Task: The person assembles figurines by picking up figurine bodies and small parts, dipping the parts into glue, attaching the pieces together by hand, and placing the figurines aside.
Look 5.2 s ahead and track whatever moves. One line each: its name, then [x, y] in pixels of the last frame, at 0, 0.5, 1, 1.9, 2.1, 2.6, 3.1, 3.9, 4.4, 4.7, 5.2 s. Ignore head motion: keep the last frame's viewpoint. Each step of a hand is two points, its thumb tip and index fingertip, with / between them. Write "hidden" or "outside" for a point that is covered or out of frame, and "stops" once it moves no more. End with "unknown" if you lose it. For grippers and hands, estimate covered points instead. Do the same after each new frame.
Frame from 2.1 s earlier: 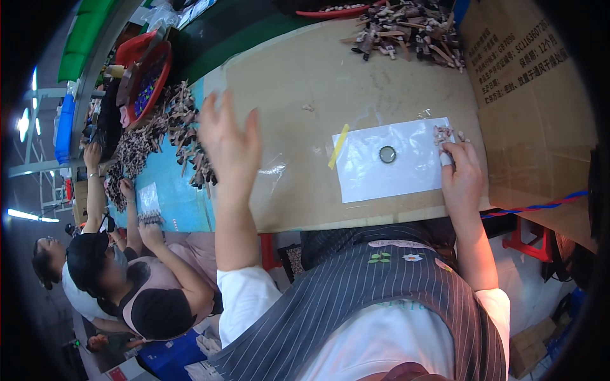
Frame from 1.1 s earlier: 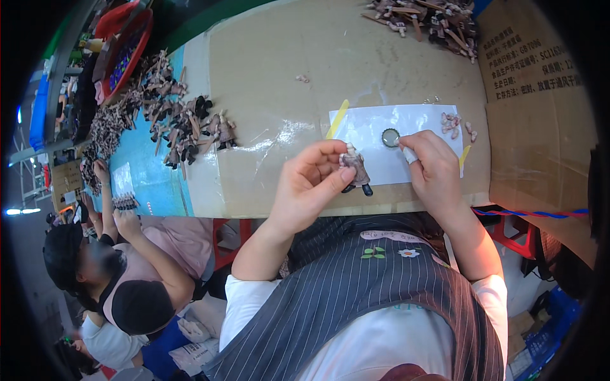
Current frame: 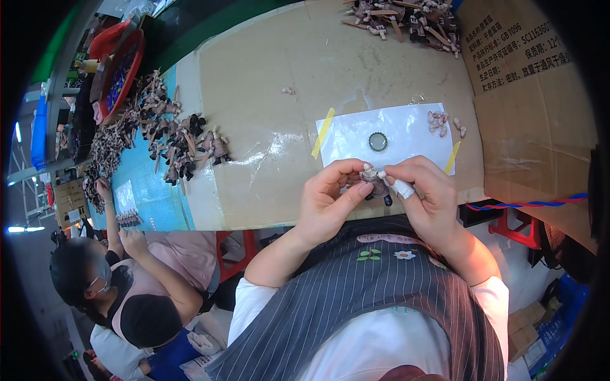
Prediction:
brown figurine with black boots: [375, 184] [377, 188] [384, 200] [391, 221] [391, 221] [390, 210] [348, 185] hidden hidden hidden hidden
brown figurine with black boots: hidden hidden hidden hidden hidden hidden hidden hidden [347, 49] [321, 30] [346, 179]
small pink figurine arm: [383, 175] [385, 184] [392, 198] [396, 222] [397, 221] hidden hidden hidden hidden hidden hidden
small pink figurine arm: hidden hidden hidden hidden hidden hidden hidden hidden [437, 145] [428, 149] [398, 144]
left hand: [367, 190]/[367, 165] [372, 195]/[377, 176] [375, 203]/[383, 187] [380, 219]/[386, 211] [380, 217]/[386, 208] [375, 220]/[384, 211] [334, 186]/[346, 169] [430, 23]/outside [350, 58]/[355, 46] [331, 46]/[331, 30] [349, 185]/[350, 165]
right hand: [402, 184]/[390, 170] [406, 203]/[393, 179] [408, 217]/[398, 193] [405, 224]/[404, 217] [404, 226]/[404, 218] [394, 219]/[375, 192] [402, 185]/[397, 164] [452, 145]/[454, 133] [438, 154]/[438, 141] [430, 158]/[429, 147] [414, 155]/[402, 144]

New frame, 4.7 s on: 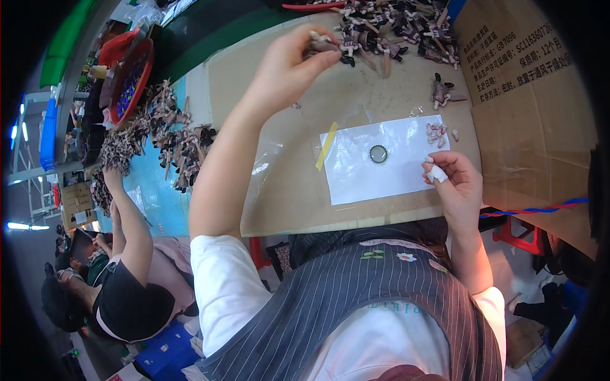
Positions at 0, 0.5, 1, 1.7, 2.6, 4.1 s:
brown figurine with black boots: [325, 46] [348, 188] [350, 187] [372, 193] [386, 206] [382, 213]
small pink figurine arm: [428, 159] [399, 155] [388, 154] [384, 180] [390, 202] [386, 211]
left hand: [334, 61]/[334, 46] [351, 194]/[352, 175] [350, 193]/[345, 175] [364, 196]/[366, 175] [379, 211]/[382, 193] [377, 214]/[380, 200]
right hand: [429, 168]/[429, 157] [414, 165]/[402, 155] [409, 167]/[396, 155] [398, 188]/[390, 178] [410, 218]/[396, 194] [400, 223]/[394, 204]

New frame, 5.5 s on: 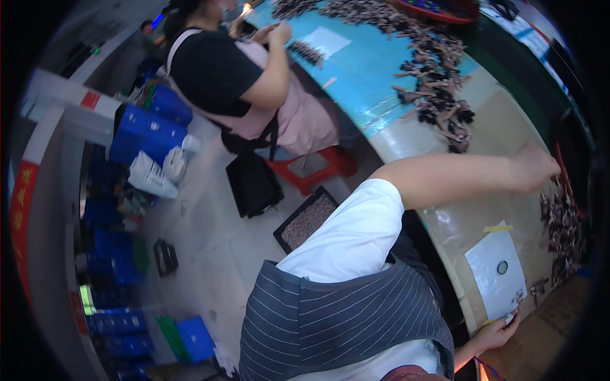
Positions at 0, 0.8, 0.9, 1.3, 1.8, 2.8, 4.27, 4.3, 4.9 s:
brown figurine with black boots: [554, 177] [490, 199] [493, 193] [482, 223] [478, 256] [489, 279] [481, 299] stops
small pink figurine arm: hidden hidden hidden hidden [497, 276] [493, 280] [472, 302] stops
left hand: [536, 179]/[547, 176] [486, 199]/[500, 169] [485, 196]/[496, 159] [477, 219]/[492, 202] [474, 253]/[484, 247] [481, 274]/[493, 268] [464, 297]/[480, 292] stops
right hand: [511, 317]/[520, 312] [523, 304]/[531, 299] [530, 299]/[537, 293] [508, 318]/[518, 312] [494, 293]/[499, 283] [490, 294]/[499, 284] [463, 320]/[485, 302] stops

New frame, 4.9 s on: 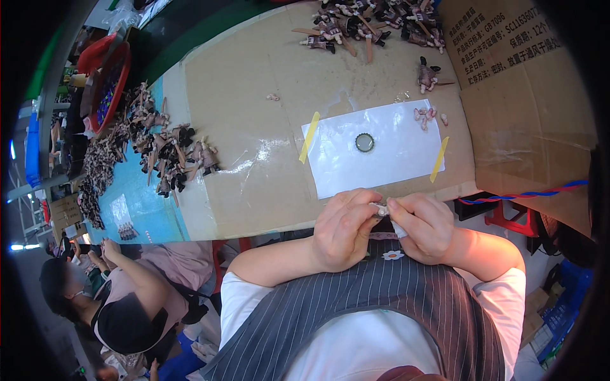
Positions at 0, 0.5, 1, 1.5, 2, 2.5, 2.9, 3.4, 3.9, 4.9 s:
brown figurine with black boots: [380, 210] [375, 190] [272, 144] [190, 113] stops
brown figurine with black boots: [318, 43] [318, 43] [318, 43] [332, 34] [330, 126] [340, 178] [348, 173] [367, 179] [367, 183] [381, 209]
small pink figurine arm: hidden hidden hidden [427, 138] [410, 144] [372, 143] [377, 143] [371, 169] [377, 179] hidden
left hand: [374, 211]/[373, 206] [368, 195]/[372, 192] [184, 122]/[173, 110] [331, 37]/[336, 18] [320, 116]/[327, 101] [337, 181]/[337, 162] [345, 177]/[343, 156] [359, 184]/[359, 162] [365, 192]/[367, 173] [369, 217]/[374, 199]
right hand: [403, 226]/[388, 200] [395, 203]/[389, 184] [436, 136]/[428, 118] [439, 148]/[434, 137] [424, 158]/[418, 146] [393, 157]/[380, 143] [397, 157]/[385, 143] [390, 176]/[380, 166] [404, 190]/[383, 174] [384, 204]/[386, 219]

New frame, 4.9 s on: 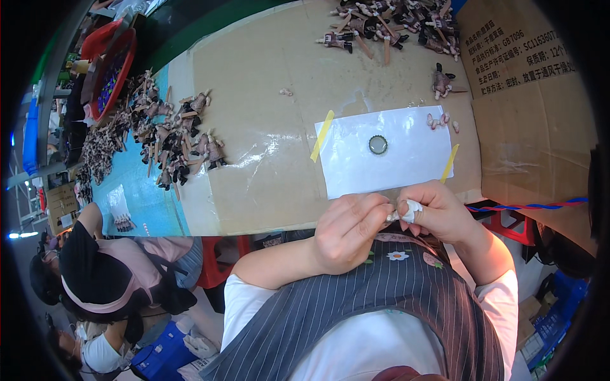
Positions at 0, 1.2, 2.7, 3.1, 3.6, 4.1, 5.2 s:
brown figurine with black boots: [393, 212] [389, 213] [217, 101] stops
brown figurine with black boots: [336, 40] [336, 40] [340, 38] [308, 85] [342, 196] [344, 193] [351, 184]
small pink figurine arm: hidden hidden [434, 128] [427, 150] [430, 147] [432, 142] [389, 144]
left hand: [378, 219]/[386, 202] [380, 215]/[382, 203] [335, 48]/[334, 26] [302, 75]/[305, 76] [333, 179]/[348, 175] [344, 192]/[350, 167] [351, 188]/[349, 166]
right hand: [395, 208]/[395, 222] [387, 205]/[389, 220] [432, 147]/[433, 138] [430, 155]/[428, 149] [438, 158]/[434, 148] [447, 161]/[438, 142] [409, 159]/[399, 145]

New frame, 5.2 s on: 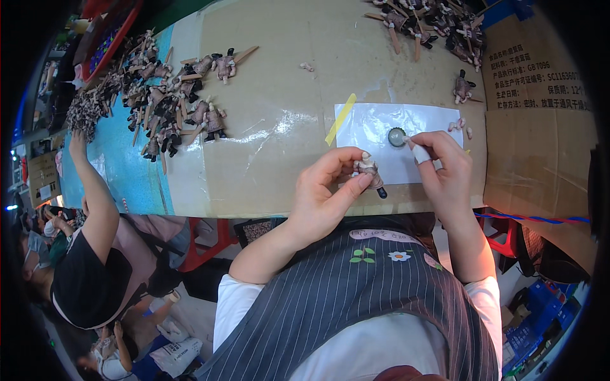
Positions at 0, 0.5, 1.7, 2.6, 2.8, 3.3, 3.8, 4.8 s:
brown figurine with black boots: [369, 174] [393, 178] [398, 196] [407, 217] [406, 220] [401, 215] [400, 196] [414, 215]
small pink figurine arm: [406, 139] [400, 170] [401, 194] [405, 213] [405, 216] [400, 214] [399, 193] hidden
left hand: [367, 178]/[366, 155] [384, 184]/[387, 158] [385, 202]/[395, 182] [387, 213]/[405, 200] [385, 216]/[402, 203] [386, 215]/[397, 201] [378, 200]/[393, 180] [387, 206]/[406, 204]
right hand: [423, 156]/[417, 141] [415, 179]/[411, 168] [419, 216]/[410, 192] [406, 213]/[402, 215] [407, 213]/[402, 220] [402, 208]/[397, 216] [399, 190]/[391, 201] [404, 206]/[397, 197]

